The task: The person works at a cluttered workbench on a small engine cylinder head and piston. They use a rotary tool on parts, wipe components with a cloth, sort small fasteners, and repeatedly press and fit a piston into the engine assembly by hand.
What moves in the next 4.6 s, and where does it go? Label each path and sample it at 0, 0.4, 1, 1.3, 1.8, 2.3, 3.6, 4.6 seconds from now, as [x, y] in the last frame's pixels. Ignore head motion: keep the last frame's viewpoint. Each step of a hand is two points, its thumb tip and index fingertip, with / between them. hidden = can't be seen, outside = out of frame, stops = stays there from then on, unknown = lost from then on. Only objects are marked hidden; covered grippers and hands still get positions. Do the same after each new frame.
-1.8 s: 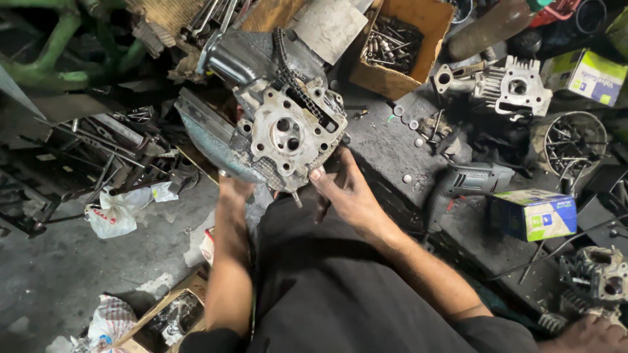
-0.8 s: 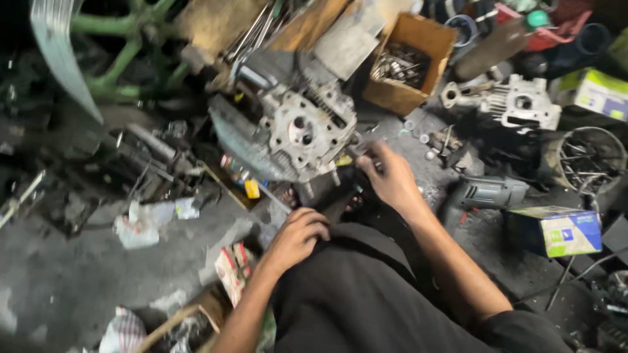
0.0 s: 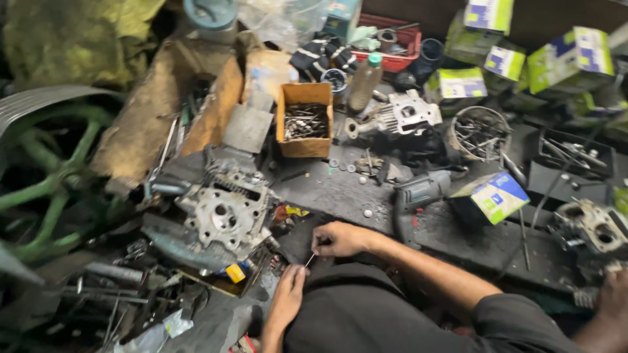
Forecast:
small steel engine valve: [310, 260] [306, 261] [300, 262] [302, 253] [300, 248] [298, 252] [298, 259] [293, 292]
dark cloth with white stripes: [320, 57] [320, 57] [320, 57] [320, 57] [317, 52] [347, 14] [354, 43] [354, 43]
left hand: [301, 271]/[304, 272] [278, 297]/[276, 296] [302, 268]/[307, 272] [304, 258]/[308, 260] [304, 250]/[310, 251] [301, 255]/[306, 254] [302, 266]/[305, 258] [299, 281]/[291, 286]
right hand: [318, 253]/[317, 251] [366, 257]/[358, 257] [377, 118]/[367, 110] [355, 44]/[345, 37] [333, 56]/[319, 34] [380, 3]/outside [327, 53]/[311, 53] [327, 172]/[318, 126]

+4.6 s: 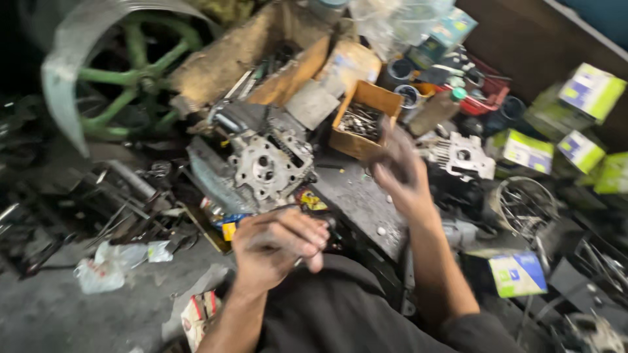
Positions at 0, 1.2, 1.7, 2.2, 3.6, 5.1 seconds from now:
small steel engine valve: [306, 253] [254, 275] [257, 275] [258, 274] [320, 234] [328, 220]
left hand: [315, 247]/[307, 247] [265, 283]/[253, 277] [267, 282]/[256, 276] [268, 282]/[258, 274] [325, 224]/[319, 225] [332, 227]/[305, 227]
right hand: [375, 169]/[385, 125] [398, 80]/[389, 67] [397, 76]/[386, 67] [395, 65]/[391, 50] [362, 259]/[349, 194] [342, 248]/[360, 192]

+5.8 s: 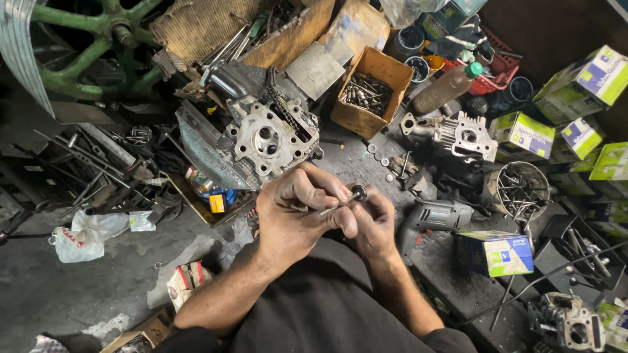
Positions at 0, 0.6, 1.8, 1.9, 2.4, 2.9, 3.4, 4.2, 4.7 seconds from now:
small steel engine valve: [344, 201] [344, 203] [333, 209] [332, 208] [320, 212] [311, 221] [273, 133] [269, 148] [269, 148]
left hand: [350, 211]/[317, 210] [348, 209]/[317, 204] [335, 217]/[310, 212] [331, 215]/[306, 211] [325, 213]/[305, 213] [308, 246]/[313, 260] [247, 239]/[240, 244] [236, 231]/[228, 231] [257, 222]/[250, 222]
right hand: [359, 206]/[354, 205] [386, 207]/[354, 182] [337, 232]/[341, 206] [344, 223]/[343, 204] [344, 259]/[340, 212] [314, 228]/[328, 216] [273, 140]/[273, 118] [319, 164]/[297, 139] [403, 143]/[412, 144]

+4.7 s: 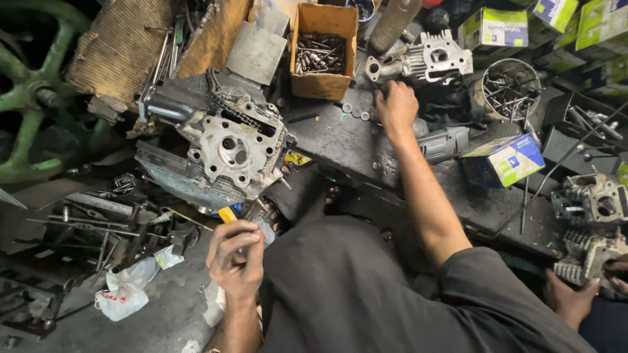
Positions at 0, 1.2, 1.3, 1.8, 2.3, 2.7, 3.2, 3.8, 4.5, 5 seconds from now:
left hand: [260, 232]/[253, 235] [284, 211]/[237, 154] [278, 220]/[235, 156] [253, 210]/[241, 156] [240, 207]/[251, 149] [233, 200]/[247, 158] [216, 202]/[237, 167] [223, 186]/[234, 159] [243, 273]/[259, 244] [296, 189]/[290, 172]
right hand: [376, 89]/[385, 87] [280, 177]/[273, 167] [275, 174]/[271, 171] [277, 174]/[275, 164] [272, 180]/[271, 166] [278, 194]/[274, 178] [289, 198]/[282, 189] [287, 191]/[279, 181] [301, 162]/[296, 160] unknown

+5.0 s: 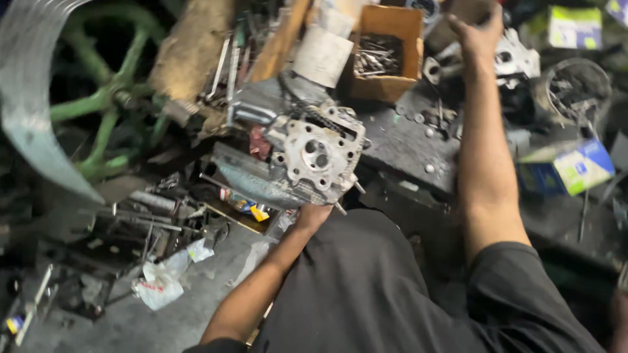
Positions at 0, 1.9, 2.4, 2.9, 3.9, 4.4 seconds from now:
plastic bottle with green cap: hidden [464, 9] [442, 28] stops
gray electric drill: [512, 145] [512, 145] [512, 145] [512, 145] [490, 152] [532, 190]
left hand: [348, 190]/[343, 174] [346, 183]/[344, 162] [339, 188]/[331, 168] [343, 184]/[346, 169] [357, 215]/[356, 202] [400, 199]/[403, 192]

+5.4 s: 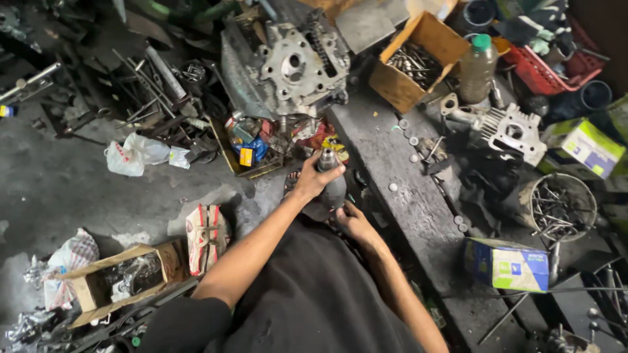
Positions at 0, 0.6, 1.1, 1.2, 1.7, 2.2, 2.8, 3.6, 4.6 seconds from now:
gray electric drill: [331, 182] [325, 161] [323, 158] [322, 159] [323, 158] [326, 158] [326, 158] [335, 167] hidden
left hand: [345, 167]/[341, 161] [337, 145]/[333, 141] [336, 142]/[334, 141] [335, 141]/[333, 140] [338, 133]/[333, 141] [340, 132]/[336, 135] [334, 132]/[334, 129] [338, 156]/[338, 149] [327, 176]/[331, 163]
right hand: [336, 208]/[333, 198] [334, 187]/[334, 177] [323, 187]/[344, 182] [326, 185]/[338, 180] [334, 183]/[334, 180] [338, 184]/[338, 181] [340, 187]/[339, 182] [344, 196]/[346, 188] [350, 210]/[353, 203]

